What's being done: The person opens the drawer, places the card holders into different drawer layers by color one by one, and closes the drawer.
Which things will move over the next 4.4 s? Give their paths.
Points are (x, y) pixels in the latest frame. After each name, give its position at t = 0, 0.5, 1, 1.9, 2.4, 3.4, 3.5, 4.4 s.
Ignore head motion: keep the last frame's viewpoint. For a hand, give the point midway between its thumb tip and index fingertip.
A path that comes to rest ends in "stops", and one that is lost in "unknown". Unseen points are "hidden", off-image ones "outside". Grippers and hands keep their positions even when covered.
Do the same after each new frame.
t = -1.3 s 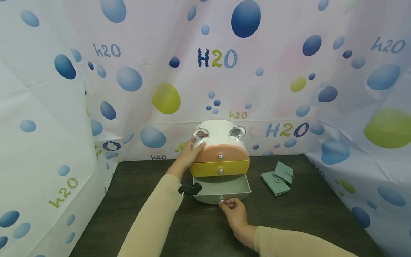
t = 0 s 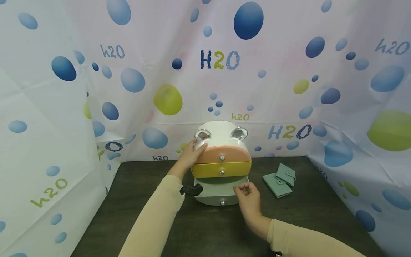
right hand: (236, 188) (248, 176) (259, 168) (269, 172) (273, 176) (283, 169) stops

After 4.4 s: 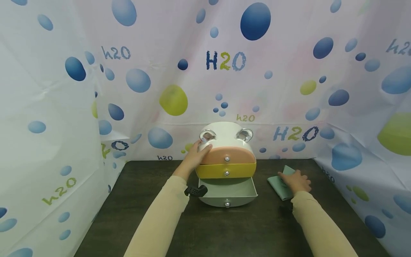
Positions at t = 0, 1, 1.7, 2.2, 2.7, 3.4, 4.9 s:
mint green card holder: (292, 174) (292, 175) (293, 169) (290, 163) (284, 159) (279, 153) (263, 171)
right hand: (290, 173) (293, 174) (294, 170) (293, 163) (287, 158) (282, 153) (262, 167)

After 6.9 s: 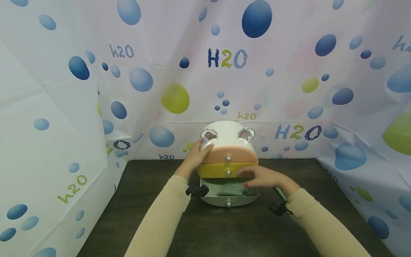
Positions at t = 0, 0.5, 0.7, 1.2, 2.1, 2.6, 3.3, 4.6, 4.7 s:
right hand: (239, 181) (240, 179) (240, 178) (240, 178) (245, 177) (251, 175) (259, 172) (274, 172) (274, 173)

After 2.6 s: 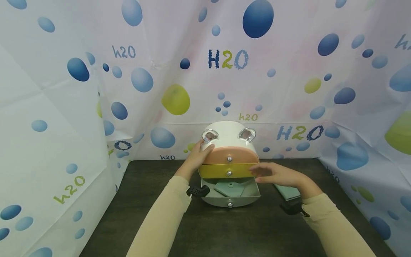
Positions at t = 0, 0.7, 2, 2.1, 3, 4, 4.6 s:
right hand: (253, 176) (261, 173) (275, 173) (276, 174) (278, 176) (281, 180) (282, 184)

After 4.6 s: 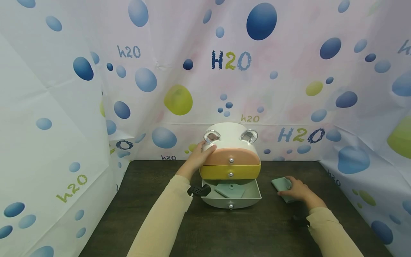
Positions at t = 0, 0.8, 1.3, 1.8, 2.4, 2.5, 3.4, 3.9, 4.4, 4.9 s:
mint green card holder: (286, 189) (285, 189) (286, 189) (288, 189) (288, 186) (288, 185) (287, 175) (287, 168) (281, 166) (274, 166)
right hand: (283, 185) (285, 188) (286, 188) (289, 188) (290, 185) (289, 184) (288, 175) (288, 168) (281, 165) (275, 165)

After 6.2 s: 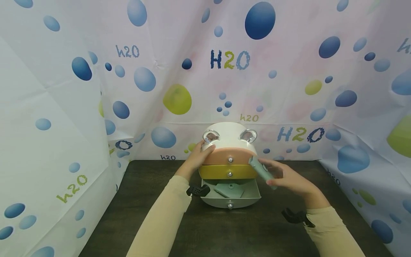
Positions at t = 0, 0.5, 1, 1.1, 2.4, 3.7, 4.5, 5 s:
mint green card holder: (263, 172) (257, 176) (253, 179) (252, 180) (244, 188) (235, 192) stops
right hand: (262, 170) (257, 175) (253, 178) (252, 180) (246, 189) (241, 184) (243, 189) (242, 193)

